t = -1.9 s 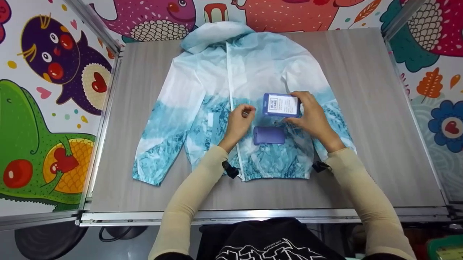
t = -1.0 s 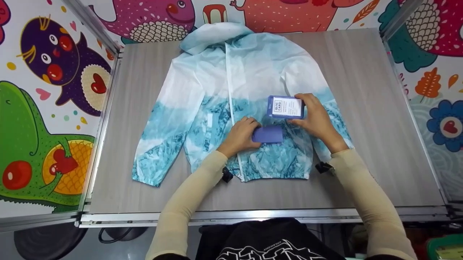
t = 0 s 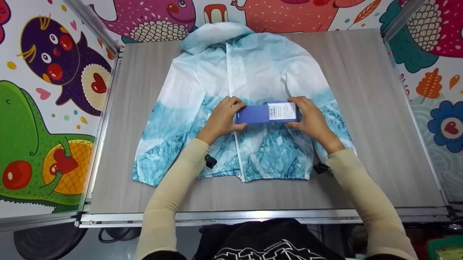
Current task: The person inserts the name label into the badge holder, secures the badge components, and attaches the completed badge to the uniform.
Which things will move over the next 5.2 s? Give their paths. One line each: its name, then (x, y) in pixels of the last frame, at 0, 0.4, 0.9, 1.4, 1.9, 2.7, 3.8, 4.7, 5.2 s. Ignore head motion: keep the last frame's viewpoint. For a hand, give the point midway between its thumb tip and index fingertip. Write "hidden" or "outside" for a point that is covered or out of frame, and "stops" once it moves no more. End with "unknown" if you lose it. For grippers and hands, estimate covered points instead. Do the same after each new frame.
purple badge holder with name card: (281, 111) (280, 112) (280, 113) (275, 114) (273, 113) (273, 113) (273, 112) (268, 110) (268, 109)
purple badge back cover: (252, 114) (252, 113) (251, 114) (256, 114) (260, 113) (264, 113) (271, 112) (268, 110) (268, 109)
left hand: (247, 118) (246, 117) (246, 118) (250, 119) (254, 117) (250, 115) (256, 115) stops
right hand: (287, 115) (286, 116) (285, 117) (280, 117) (277, 117) (279, 116) (277, 116) (273, 114) (272, 113)

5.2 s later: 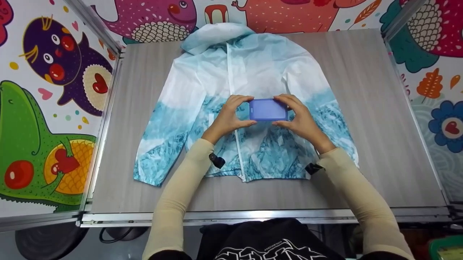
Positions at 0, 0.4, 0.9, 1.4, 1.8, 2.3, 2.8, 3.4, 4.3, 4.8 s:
purple badge holder with name card: (268, 109) (267, 105) (262, 106) (259, 111) (256, 118) (257, 122) (257, 123) (256, 124) (254, 126) (250, 126)
metal badge clip with clear strap: hidden hidden (275, 110) (275, 110) (275, 110) (276, 109) (275, 107) (271, 97) (257, 94) (254, 94)
left hand: (255, 113) (255, 109) (251, 107) (249, 106) (249, 109) (249, 112) (250, 113) (251, 114) (249, 116) (245, 116)
right hand: (273, 113) (273, 113) (274, 113) (272, 118) (278, 113) (276, 115) (276, 115) (272, 104) (258, 100) (257, 99)

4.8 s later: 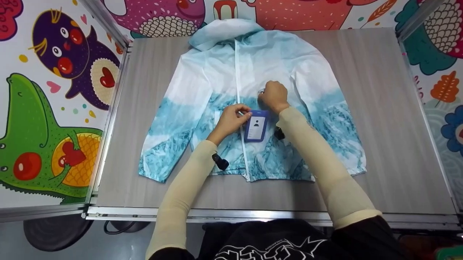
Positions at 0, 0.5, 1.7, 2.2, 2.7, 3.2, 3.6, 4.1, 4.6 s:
metal badge clip with clear strap: (261, 92) (260, 86) (262, 94) (262, 96) (262, 98) (261, 99) (258, 101) stops
right hand: (264, 98) (260, 89) (263, 99) (262, 96) (263, 97) (263, 98) (260, 100) stops

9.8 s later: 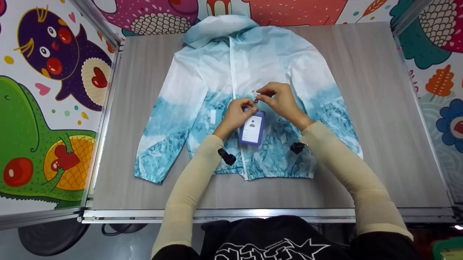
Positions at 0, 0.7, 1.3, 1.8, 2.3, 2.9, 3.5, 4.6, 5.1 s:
purple badge holder with name card: (252, 128) (254, 129) (256, 126) (256, 123) (256, 122) (257, 120) (257, 120) (258, 113) (259, 111)
metal badge clip with clear strap: (256, 97) (256, 98) (256, 98) (257, 96) (258, 94) (259, 92) (259, 93) (259, 87) (260, 85)
left hand: (257, 112) (258, 113) (257, 111) (257, 109) (258, 107) (259, 106) (259, 106) (260, 100) (261, 97)
right hand: (256, 98) (257, 97) (259, 96) (259, 94) (260, 92) (262, 90) (262, 90) (263, 85) (261, 84)

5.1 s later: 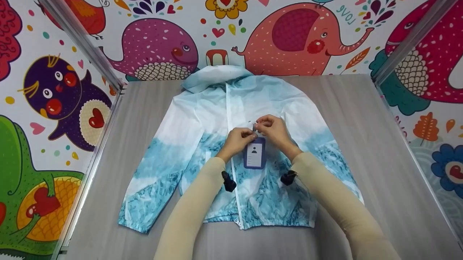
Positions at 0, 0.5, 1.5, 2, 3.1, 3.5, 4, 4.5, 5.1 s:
purple badge holder with name card: (255, 153) (255, 149) (256, 147) (257, 146) (259, 146) (260, 145) stops
left hand: (256, 139) (250, 133) (248, 125) (248, 122) stops

